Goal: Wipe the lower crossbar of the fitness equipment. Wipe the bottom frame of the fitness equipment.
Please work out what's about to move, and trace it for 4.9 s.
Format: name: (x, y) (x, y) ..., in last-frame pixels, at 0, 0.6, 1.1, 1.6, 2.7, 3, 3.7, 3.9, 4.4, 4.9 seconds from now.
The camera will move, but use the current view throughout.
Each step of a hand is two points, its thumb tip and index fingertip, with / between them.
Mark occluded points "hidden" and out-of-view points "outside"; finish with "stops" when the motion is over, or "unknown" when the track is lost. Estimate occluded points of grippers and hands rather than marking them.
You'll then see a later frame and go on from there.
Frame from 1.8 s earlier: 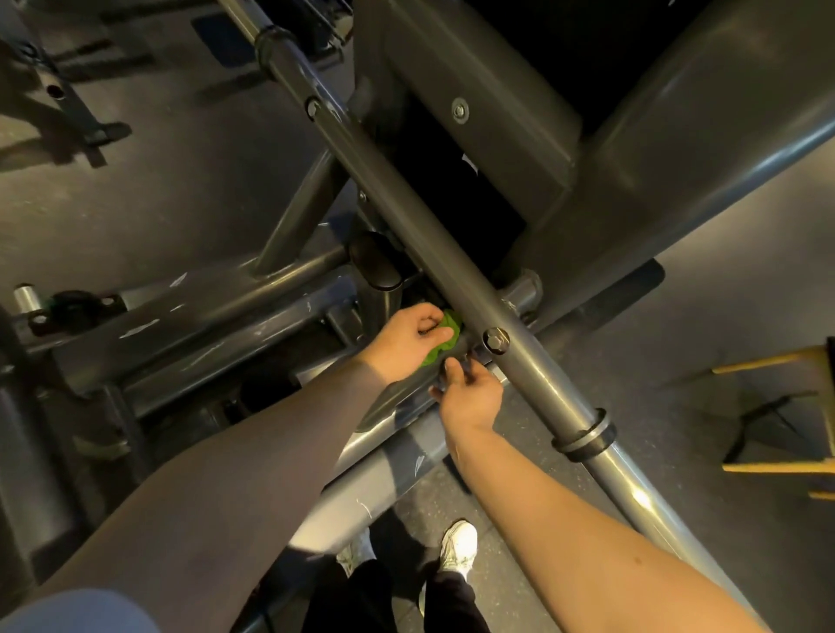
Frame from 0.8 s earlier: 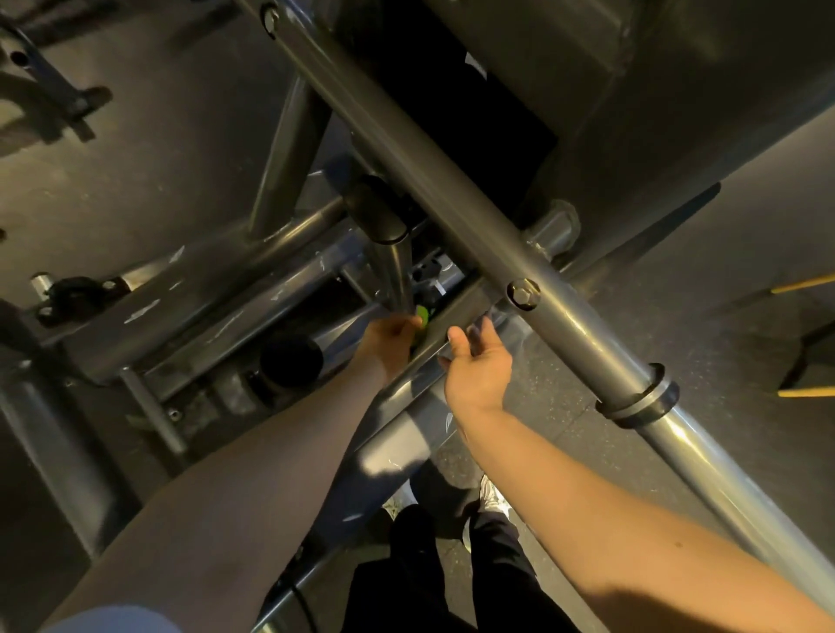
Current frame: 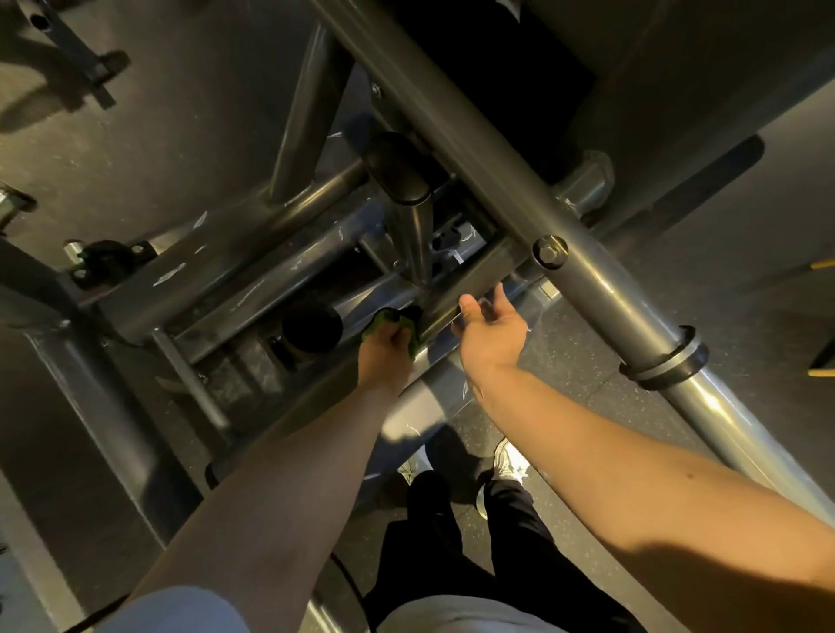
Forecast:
green cleaning cloth: (393, 326) (403, 329) (460, 366) (571, 498) outside outside outside outside outside outside
left hand: (403, 332)/(406, 340) (417, 350)/(412, 344) (462, 339)/(454, 334) (537, 463)/(557, 433) outside outside outside outside outside outside
right hand: (465, 303)/(494, 286) (487, 278)/(481, 282) (478, 349)/(470, 362) (590, 468)/(574, 451) outside outside outside outside outside outside

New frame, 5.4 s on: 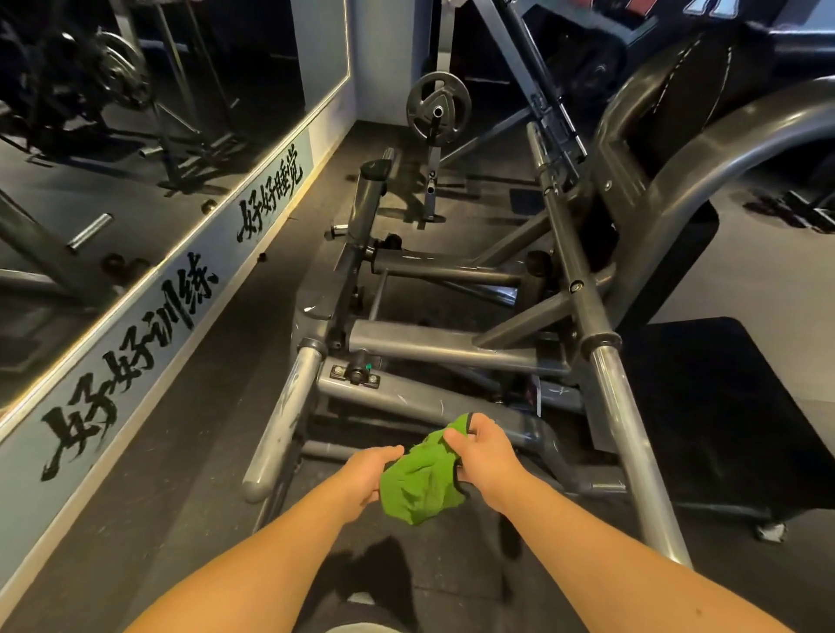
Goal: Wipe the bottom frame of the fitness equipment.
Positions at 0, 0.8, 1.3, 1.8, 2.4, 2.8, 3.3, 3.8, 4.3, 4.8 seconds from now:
green cleaning cloth: (423, 478) (433, 457) (437, 455) (429, 465) (425, 441) (416, 394) (383, 373) stops
left hand: (406, 452)/(410, 464) (403, 444)/(408, 418) (418, 430)/(406, 439) (438, 473)/(423, 469) (420, 446)/(419, 436) (391, 408)/(389, 406) (369, 391)/(349, 382) stops
right hand: (445, 431)/(450, 440) (441, 452)/(469, 430) (461, 443)/(483, 458) (452, 449)/(430, 468) (432, 435)/(422, 438) (421, 392)/(423, 390) (382, 373)/(382, 366) (376, 373)/(370, 371) (384, 373)/(380, 369) (381, 373)/(378, 370)

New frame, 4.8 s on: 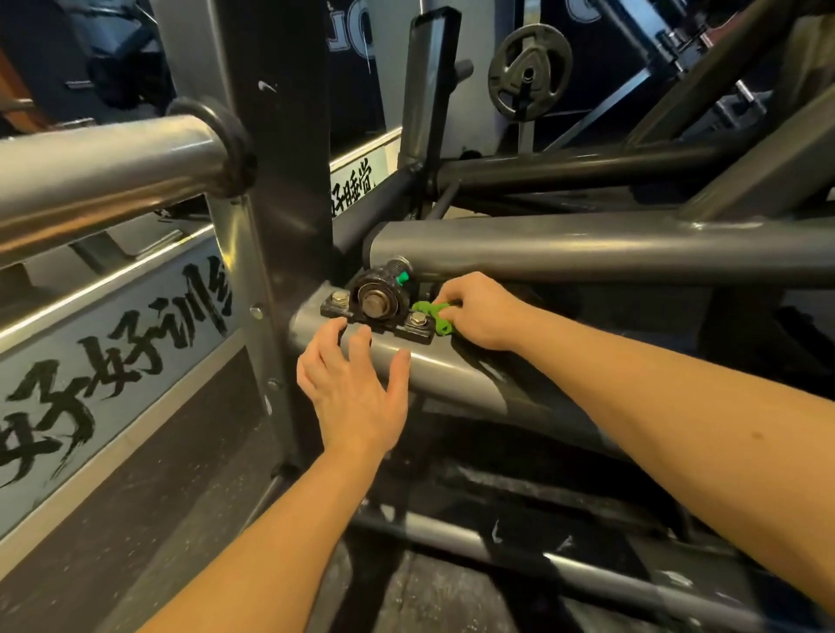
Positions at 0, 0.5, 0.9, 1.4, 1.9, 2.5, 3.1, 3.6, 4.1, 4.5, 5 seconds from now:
green cleaning cloth: (434, 316) (465, 329) (454, 379) (462, 381) (491, 400) (455, 336) (466, 334) (452, 363) (568, 356) (502, 345) (459, 420)
left hand: (397, 354)/(367, 337) (398, 355)/(367, 337) (398, 357)/(368, 338) (369, 363)/(361, 332) (367, 366)/(358, 333) (413, 370)/(388, 339) (428, 375)/(389, 341) (411, 378)/(387, 343) (468, 394)/(448, 362) (456, 397)/(445, 361) (440, 410)/(426, 384)
right hand: (439, 312)/(433, 311) (463, 332)/(471, 337) (460, 395)/(451, 374) (477, 422)/(462, 382) (512, 447)/(495, 390) (460, 334)/(465, 332) (473, 343)/(468, 329) (459, 386)/(449, 358) (578, 347)/(585, 362) (511, 345)/(507, 339) (455, 384)/(438, 389)

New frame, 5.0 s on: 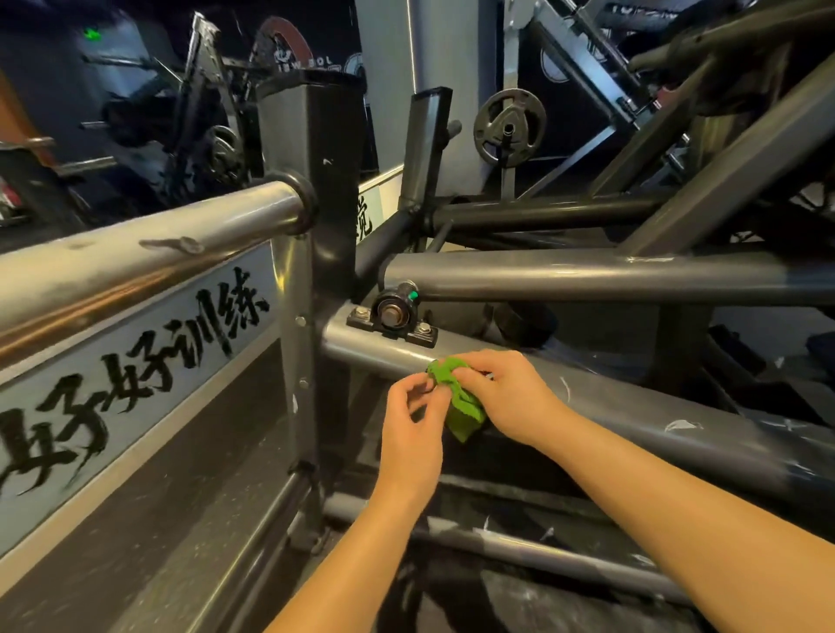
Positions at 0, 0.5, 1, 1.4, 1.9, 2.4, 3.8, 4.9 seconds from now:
green cleaning cloth: (458, 395) (371, 346) (444, 372) (388, 351) (369, 349) (484, 398) (568, 368) (596, 406)
left hand: (444, 388)/(433, 371) (366, 340)/(359, 330) (443, 379)/(441, 359) (390, 347)/(379, 349) (365, 342)/(351, 347) (478, 395)/(472, 392) (480, 371)/(469, 356) (478, 372)/(470, 360)
right hand: (455, 368)/(442, 374) (487, 369)/(480, 349) (488, 388)/(486, 359) (491, 386)/(485, 358) (491, 389)/(486, 361) (504, 394)/(490, 364) (568, 359)/(574, 366) (603, 408)/(595, 398)

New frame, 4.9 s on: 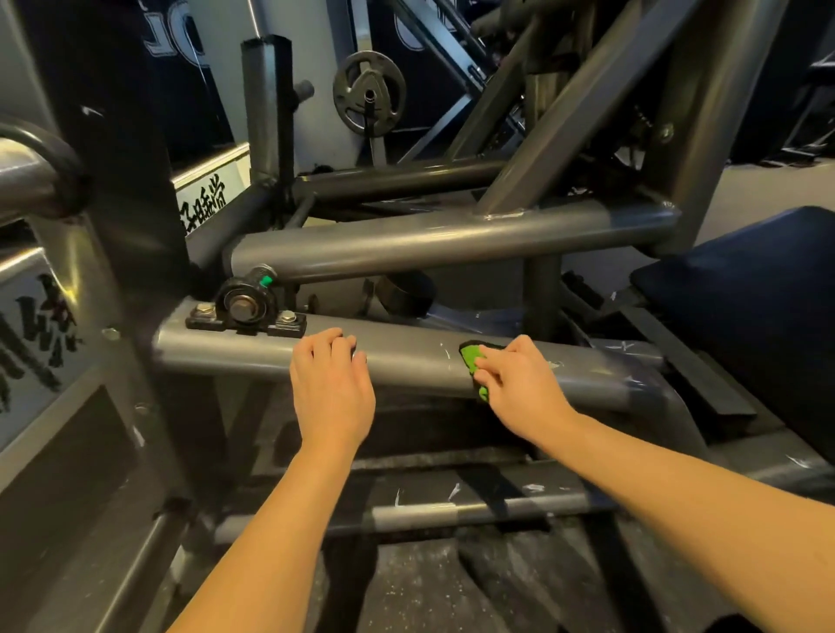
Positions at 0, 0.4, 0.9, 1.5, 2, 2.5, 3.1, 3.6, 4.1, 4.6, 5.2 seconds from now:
green cleaning cloth: (476, 365) (444, 377) (380, 376) (432, 346) (453, 349) (456, 355) (405, 365) (413, 327) (469, 352) (526, 377) (551, 390)
left hand: (357, 354)/(347, 343) (355, 358)/(346, 343) (350, 359)/(345, 346) (380, 361)/(373, 355) (379, 363)/(371, 355) (379, 366)/(371, 356) (377, 365)/(368, 358) (403, 360)/(391, 346) (421, 354)/(414, 345) (444, 365)/(440, 355) (445, 372)/(443, 358)
right hand: (481, 366)/(474, 357) (449, 387)/(441, 359) (393, 387)/(381, 368) (422, 318)/(422, 332) (442, 325)/(446, 338) (450, 329)/(452, 342) (405, 336)/(403, 345) (413, 332)/(410, 324) (513, 328)/(516, 338) (536, 391)/(527, 355) (566, 384)/(563, 375)

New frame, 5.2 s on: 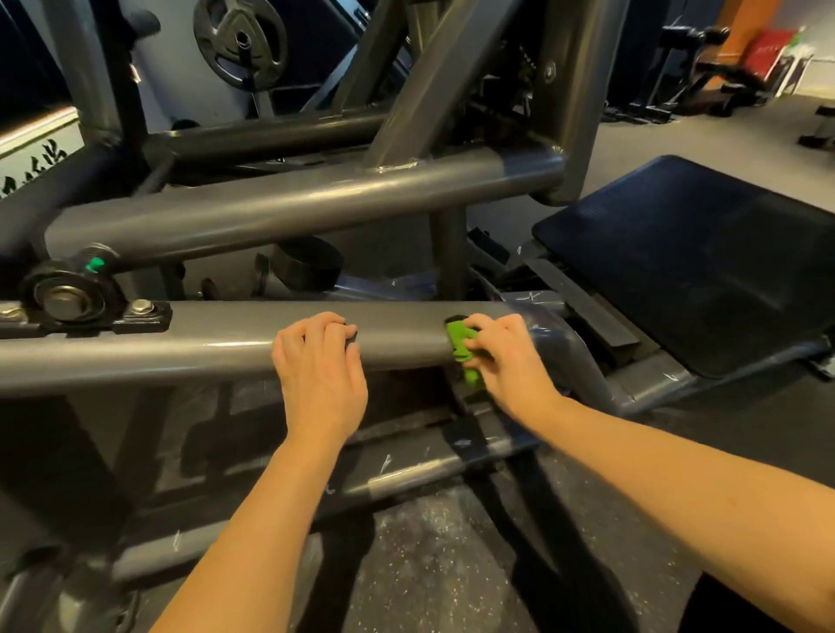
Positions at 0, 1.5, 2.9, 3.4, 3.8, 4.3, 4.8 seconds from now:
green cleaning cloth: (463, 348) (438, 349) (434, 319) (466, 315) (425, 310) (469, 310) (530, 329)
left hand: (352, 347)/(348, 332) (404, 339)/(397, 326) (402, 335)/(398, 326) (413, 323)/(400, 316) (423, 321)/(409, 311) (422, 324)/(408, 315) (422, 326)/(407, 318)
right hand: (477, 341)/(473, 332) (453, 337)/(443, 337) (421, 295)/(412, 303) (461, 294)/(455, 307) (433, 300)/(432, 314) (475, 296)/(467, 303) (540, 325)/(529, 312)

